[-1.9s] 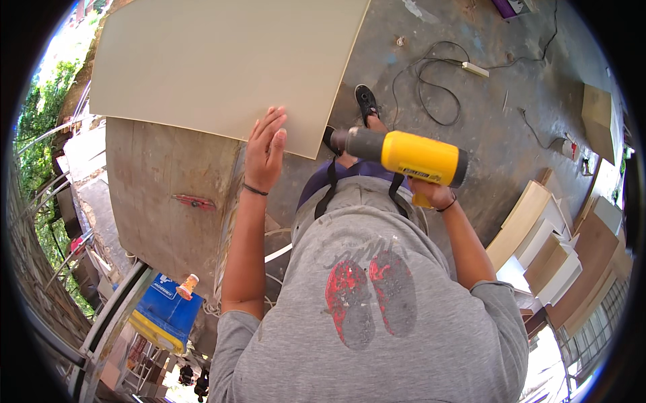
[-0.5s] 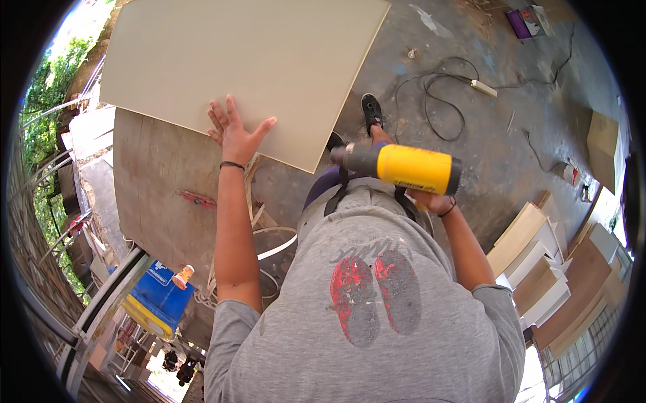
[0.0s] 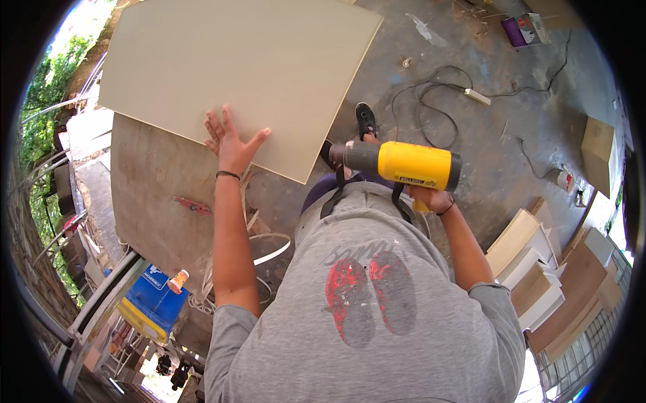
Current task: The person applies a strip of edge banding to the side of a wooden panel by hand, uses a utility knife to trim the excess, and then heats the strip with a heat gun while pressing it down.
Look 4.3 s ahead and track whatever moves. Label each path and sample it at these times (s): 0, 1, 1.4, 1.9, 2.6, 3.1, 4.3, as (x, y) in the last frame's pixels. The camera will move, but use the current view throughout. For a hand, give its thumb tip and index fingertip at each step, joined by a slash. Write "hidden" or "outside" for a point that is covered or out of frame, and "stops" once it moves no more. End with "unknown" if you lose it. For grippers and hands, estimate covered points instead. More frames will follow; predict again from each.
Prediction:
yellow heat gun: (409, 166) (452, 79) (449, 70) (450, 63) (448, 56) (450, 45) (447, 37)
left hand: (268, 132)/(222, 106) (318, 149)/(294, 112) (323, 134)/(295, 98) (326, 127)/(295, 95) unknown
right hand: (409, 191)/(405, 176) (445, 102)/(442, 103) (448, 96)/(445, 92) (446, 89)/(444, 86) (450, 81)/(447, 75) (455, 69)/(453, 63) (453, 61)/(449, 56)

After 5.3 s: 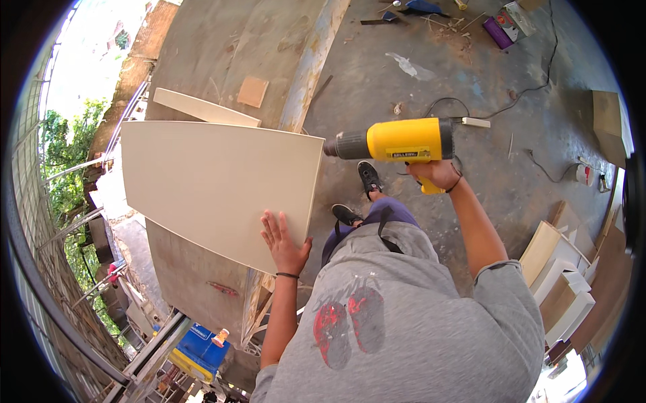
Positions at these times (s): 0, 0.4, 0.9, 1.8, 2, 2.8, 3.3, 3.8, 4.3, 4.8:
yellow heat gun: (402, 141) (406, 147) (400, 187) (363, 267) (382, 249) (418, 169) (425, 133) (420, 125) (413, 120) (416, 127)
left hand: (309, 239)/(280, 212) (309, 245)/(287, 220) (308, 259)/(291, 236) (284, 269)/(278, 254) (286, 269)/(278, 253) unknown
right hand: (410, 170)/(408, 163) (407, 176)/(406, 174) (400, 216)/(398, 208) (371, 282)/(364, 271) (381, 275)/(377, 263) (415, 201)/(413, 190) (427, 163)/(422, 153) (426, 154)/(421, 144) (425, 144)/(420, 137) (419, 160)/(417, 153)

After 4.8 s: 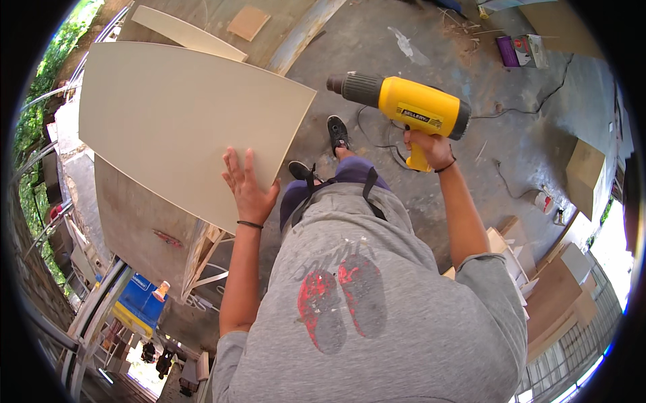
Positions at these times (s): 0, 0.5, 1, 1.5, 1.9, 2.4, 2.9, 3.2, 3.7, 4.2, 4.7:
yellow heat gun: (414, 106) (386, 163) (342, 220) (338, 220) (384, 169) (417, 121) (416, 101) (412, 87) (418, 82) outside outside
left hand: (275, 181)/(250, 149) (267, 200)/(247, 176) (232, 216)/(227, 199) (250, 225)/(228, 201) (262, 224)/(239, 196) (264, 200)/(239, 171) (265, 194)/(236, 168) (263, 191)/(235, 168) (264, 192)/(236, 170) (275, 193)/(246, 177) (234, 117)/(208, 101)
right hand: (407, 138)/(406, 131) (383, 189)/(381, 184) (344, 237)/(339, 220) (340, 235)/(337, 218) (376, 193)/(375, 184) (408, 150)/(406, 138) (414, 133)/(410, 121) (417, 118)/(413, 112) (413, 114)/(410, 102) outside outside

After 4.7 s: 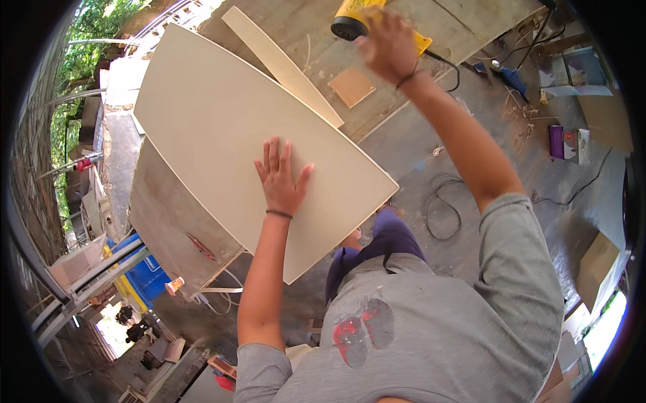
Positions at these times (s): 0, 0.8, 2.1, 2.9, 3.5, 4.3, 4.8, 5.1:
small square wooden block: (352, 87) (384, 155) (403, 185) (398, 209) (391, 199) (387, 206) (337, 248) (358, 234)
left hand: (310, 167)/(288, 142) (329, 150)/(301, 105) (333, 139)/(295, 100) (329, 135)/(293, 95) (323, 136)/(290, 98) (335, 183)/(334, 129) (337, 172)/(332, 125) (288, 212)/(289, 173)
right hand: (357, 51)/(356, 25) (392, 148)/(387, 143) (416, 181)/(419, 163) (404, 198)/(408, 185) (385, 199)/(387, 188) (383, 209)/(382, 200) (336, 248)/(345, 237) (372, 219)/(369, 217)

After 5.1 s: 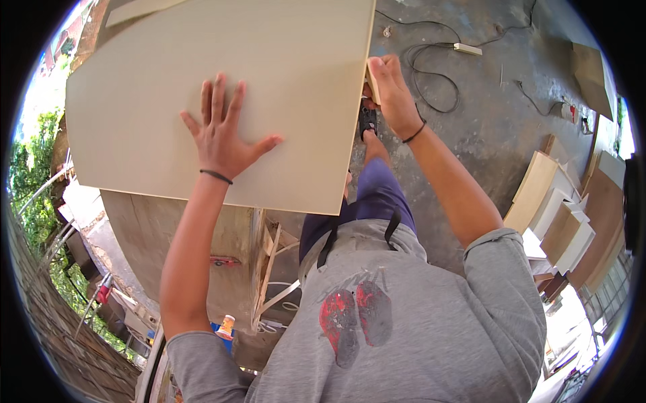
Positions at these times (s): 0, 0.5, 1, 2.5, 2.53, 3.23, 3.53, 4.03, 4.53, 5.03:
large beige wooden panel: (222, 106) (222, 106) (222, 106) (222, 106) (222, 106) (222, 106) (222, 106) (222, 106) (176, 95) (176, 87)
small square wooden block: (372, 83) (366, 142) (352, 178) (332, 98) (331, 106) (338, 174) (363, 170) (408, 162) (376, 75) (311, 130)
left hand: (275, 136)/(243, 84) (281, 129)/(247, 76) (278, 122)/(244, 73) (264, 133)/(226, 80) (264, 132)/(224, 80) (266, 121)/(231, 75) (277, 120)/(240, 77) (323, 153)/(302, 123) (164, 171)/(168, 170) (126, 157)/(150, 152)
right hand: (373, 61)/(368, 72) (359, 146)/(361, 148) (347, 193)/(348, 186) (345, 102)/(345, 103) (343, 112)/(344, 113) (345, 198)/(347, 189) (322, 239)/(326, 226) (405, 153)/(401, 135) (368, 47)/(351, 47) (355, 20)/(349, 27)

